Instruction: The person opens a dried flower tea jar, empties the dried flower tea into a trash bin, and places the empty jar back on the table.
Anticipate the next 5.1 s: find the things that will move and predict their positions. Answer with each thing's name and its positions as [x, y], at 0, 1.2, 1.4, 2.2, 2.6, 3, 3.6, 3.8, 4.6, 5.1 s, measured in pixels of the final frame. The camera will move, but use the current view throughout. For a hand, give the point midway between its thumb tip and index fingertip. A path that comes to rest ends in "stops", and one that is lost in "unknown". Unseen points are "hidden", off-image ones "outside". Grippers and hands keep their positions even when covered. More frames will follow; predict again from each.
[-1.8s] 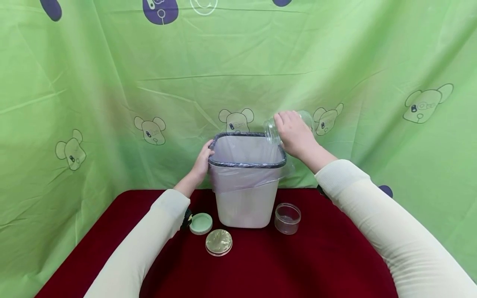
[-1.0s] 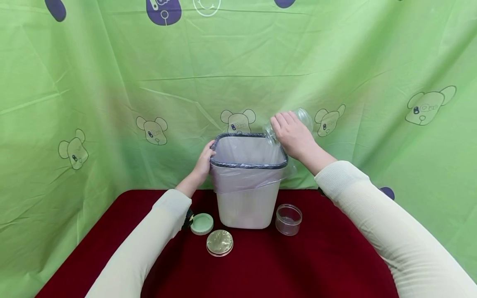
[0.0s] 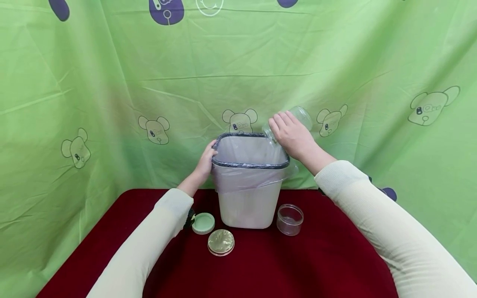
tall clear jar: [288, 126] [285, 125] [285, 125] [283, 126] [282, 125] [281, 125] [278, 125] [277, 126] [271, 126] [269, 127]
right hand: [283, 125] [279, 127] [279, 127] [277, 127] [274, 126] [273, 127] [269, 128] [268, 129] [262, 134] [260, 139]

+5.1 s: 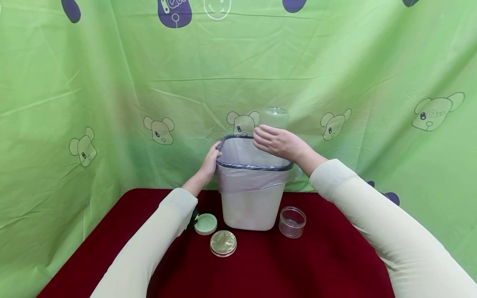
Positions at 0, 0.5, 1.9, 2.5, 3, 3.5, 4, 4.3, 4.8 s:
tall clear jar: [274, 129] [270, 130] [269, 133] [274, 131] [281, 128] stops
right hand: [265, 141] [264, 145] [263, 146] [269, 132] [282, 128] [284, 128] [285, 130] [282, 129] [273, 135]

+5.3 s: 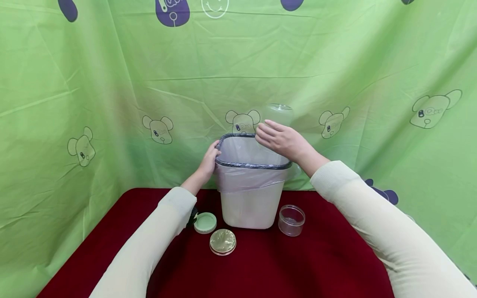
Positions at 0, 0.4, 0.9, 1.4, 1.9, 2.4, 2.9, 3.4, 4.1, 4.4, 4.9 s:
tall clear jar: [277, 126] [275, 126] [275, 127] [274, 127] [271, 131] [282, 127] [288, 130] [293, 127] [305, 141] [309, 147] [312, 160]
right hand: [268, 137] [267, 137] [267, 136] [268, 139] [270, 143] [283, 130] [291, 129] [299, 128] [310, 137] [313, 143] [316, 155]

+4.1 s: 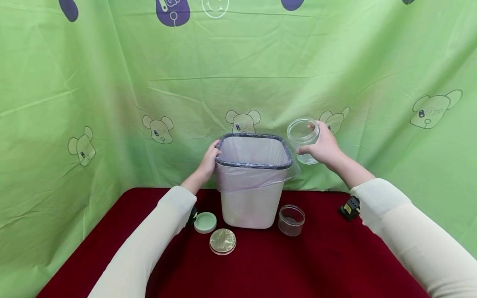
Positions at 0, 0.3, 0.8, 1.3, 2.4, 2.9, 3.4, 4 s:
tall clear jar: [306, 141] [309, 147] [312, 160] [307, 180] [282, 219] [273, 230] [267, 236] hidden
right hand: [310, 137] [313, 143] [316, 155] [312, 174] [287, 213] [277, 225] [272, 232] unknown

